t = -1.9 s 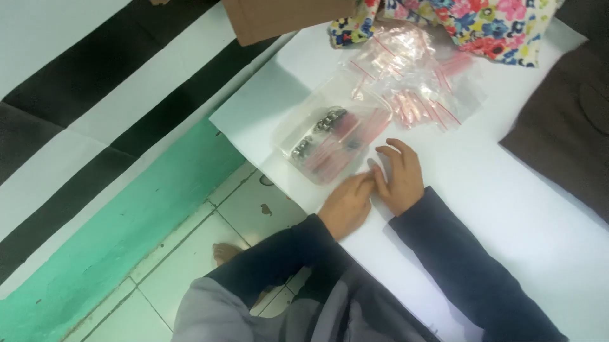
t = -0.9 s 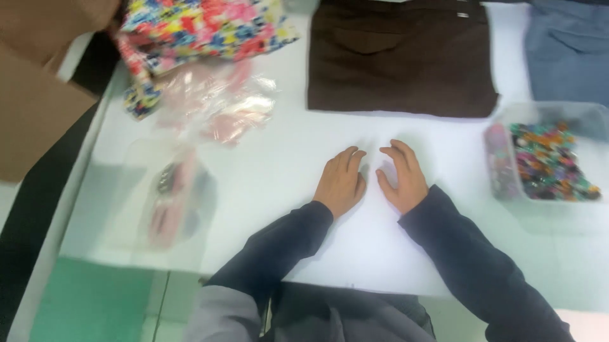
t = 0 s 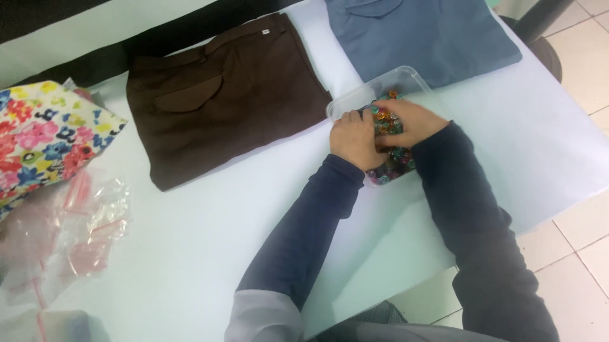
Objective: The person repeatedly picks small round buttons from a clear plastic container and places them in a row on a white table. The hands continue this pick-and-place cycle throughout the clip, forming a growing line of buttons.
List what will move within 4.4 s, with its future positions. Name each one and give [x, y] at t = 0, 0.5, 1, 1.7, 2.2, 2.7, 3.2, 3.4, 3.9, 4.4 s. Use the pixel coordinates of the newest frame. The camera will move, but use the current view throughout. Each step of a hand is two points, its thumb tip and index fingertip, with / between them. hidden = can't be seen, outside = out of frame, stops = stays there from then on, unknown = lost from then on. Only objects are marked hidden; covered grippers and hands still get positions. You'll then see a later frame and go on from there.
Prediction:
left hand: [384, 155]/[366, 119] [373, 142]/[367, 125] [373, 127]/[373, 114] [375, 129]/[375, 119] [374, 131]/[371, 122] [376, 129]/[367, 98] [382, 144]/[379, 134] [375, 139]/[376, 134] [377, 127]/[376, 114] [385, 115]/[382, 112]
right hand: [377, 140]/[372, 103] [375, 138]/[376, 109] [385, 108]/[381, 98] [384, 108]/[380, 93] [385, 118]/[379, 110] [388, 110]/[385, 109] [388, 148]/[388, 132] [392, 125]/[389, 111] [400, 115]/[391, 98] [382, 121]/[388, 112]

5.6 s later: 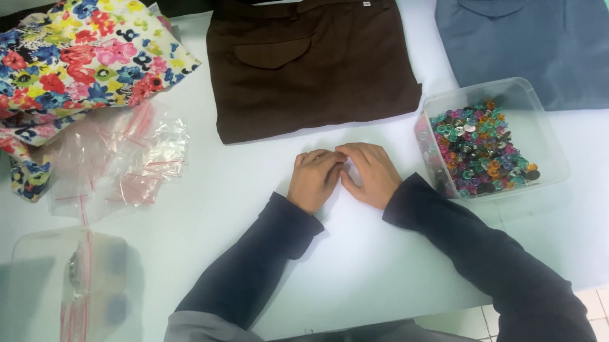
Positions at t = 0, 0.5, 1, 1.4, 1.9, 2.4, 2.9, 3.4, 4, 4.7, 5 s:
left hand: [339, 167]/[344, 163] [341, 169]/[343, 164] [341, 171]/[343, 164] [343, 173]/[343, 161] [351, 177]/[356, 167] [470, 173]/[475, 159] [449, 166]/[449, 148] [453, 162]/[447, 152] [455, 153]/[456, 142] [472, 138]/[472, 130] [469, 137]/[470, 129]
right hand: [339, 172]/[337, 151] [346, 172]/[345, 156] [349, 169]/[348, 162] [348, 170]/[348, 159] [361, 179]/[360, 166] [512, 118]/[489, 121] [461, 158]/[472, 134] [469, 141]/[470, 125] [489, 117]/[479, 131] [479, 129]/[475, 125] [471, 127]/[474, 119]

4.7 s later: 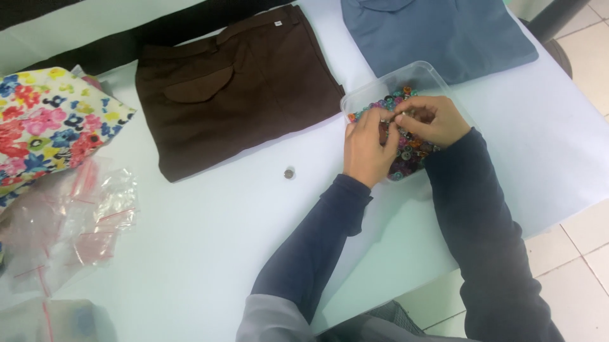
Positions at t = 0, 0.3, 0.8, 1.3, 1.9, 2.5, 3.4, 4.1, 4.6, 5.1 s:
small round dark brown button: [393, 118] [386, 117] [305, 170] [276, 182] stops
left hand: [393, 126]/[390, 119] [387, 126]/[384, 120] [302, 174]/[303, 171] [272, 183]/[274, 183] [277, 183]/[278, 179] [282, 186]/[277, 177] [280, 186]/[277, 175] [314, 198]/[310, 189] [382, 136]/[382, 126] [377, 125]/[381, 125]
right hand: [399, 116]/[396, 114] [387, 117]/[387, 109] [315, 173]/[306, 167] [287, 186]/[283, 163] [292, 182]/[286, 169] [291, 182]/[286, 169] [291, 182]/[286, 169] [344, 165]/[343, 158] [389, 128]/[387, 102] [392, 123]/[389, 111]

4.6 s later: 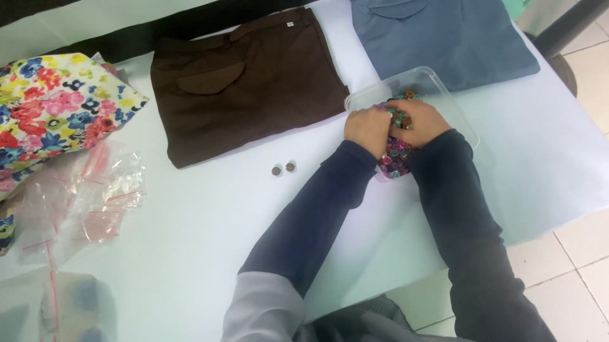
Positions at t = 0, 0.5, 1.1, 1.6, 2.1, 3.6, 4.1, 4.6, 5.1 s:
left hand: [378, 136]/[379, 126] [375, 125]/[378, 125] [379, 124]/[381, 112] [376, 122]/[378, 121] [381, 124]/[382, 117] [255, 168]/[257, 155] [263, 176]/[251, 172] [267, 181]/[255, 175] [261, 181]/[258, 171]
right hand: [385, 128]/[385, 104] [389, 125]/[387, 112] [405, 107]/[396, 104] [406, 105]/[401, 102] [401, 112]/[400, 112] [301, 184]/[296, 182] [276, 177]/[272, 160] stops

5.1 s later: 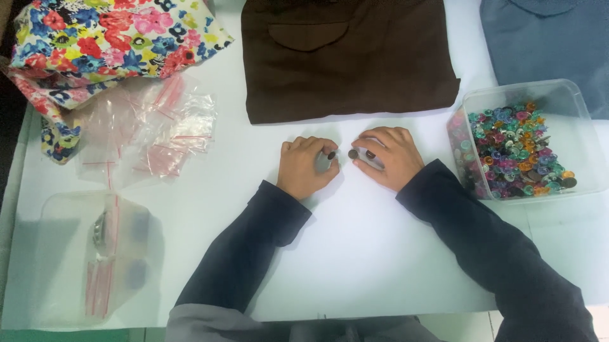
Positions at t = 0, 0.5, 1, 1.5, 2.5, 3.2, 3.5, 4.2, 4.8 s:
left hand: [336, 163]/[336, 151] [338, 160]/[335, 152] [343, 161]/[333, 151] [338, 162]/[335, 150] [342, 168]/[337, 146] [499, 185]/[500, 162] [513, 185]/[502, 137] [468, 164]/[474, 147] [507, 150]/[501, 138]
right hand: [354, 161]/[354, 145] [354, 166]/[353, 157] [354, 165]/[353, 156] [357, 155]/[356, 154] [364, 162]/[364, 153] [557, 133]/[555, 129] [513, 140]/[517, 125] [495, 161]/[501, 131] [528, 141]/[531, 130]

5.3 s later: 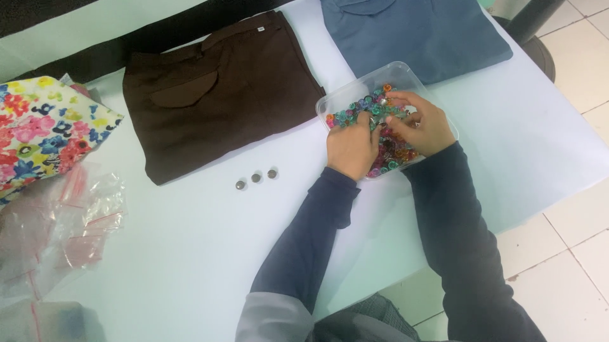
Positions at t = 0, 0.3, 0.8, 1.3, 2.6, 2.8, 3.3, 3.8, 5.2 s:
small round dark brown button: hidden hidden hidden [391, 121] [287, 168] [244, 189] [220, 189] stops
left hand: [378, 128]/[367, 121] [379, 129]/[369, 121] [383, 131]/[374, 122] [382, 139]/[384, 106] [290, 171]/[286, 164] [250, 190]/[243, 185] [225, 194]/[221, 183] stops
right hand: [387, 117]/[390, 93] [385, 118]/[384, 111] [384, 122]/[386, 115] [396, 121]/[393, 117] [290, 167]/[284, 167] [247, 188]/[240, 187] [234, 191]/[235, 175] [241, 188]/[241, 176] [242, 190]/[241, 177]

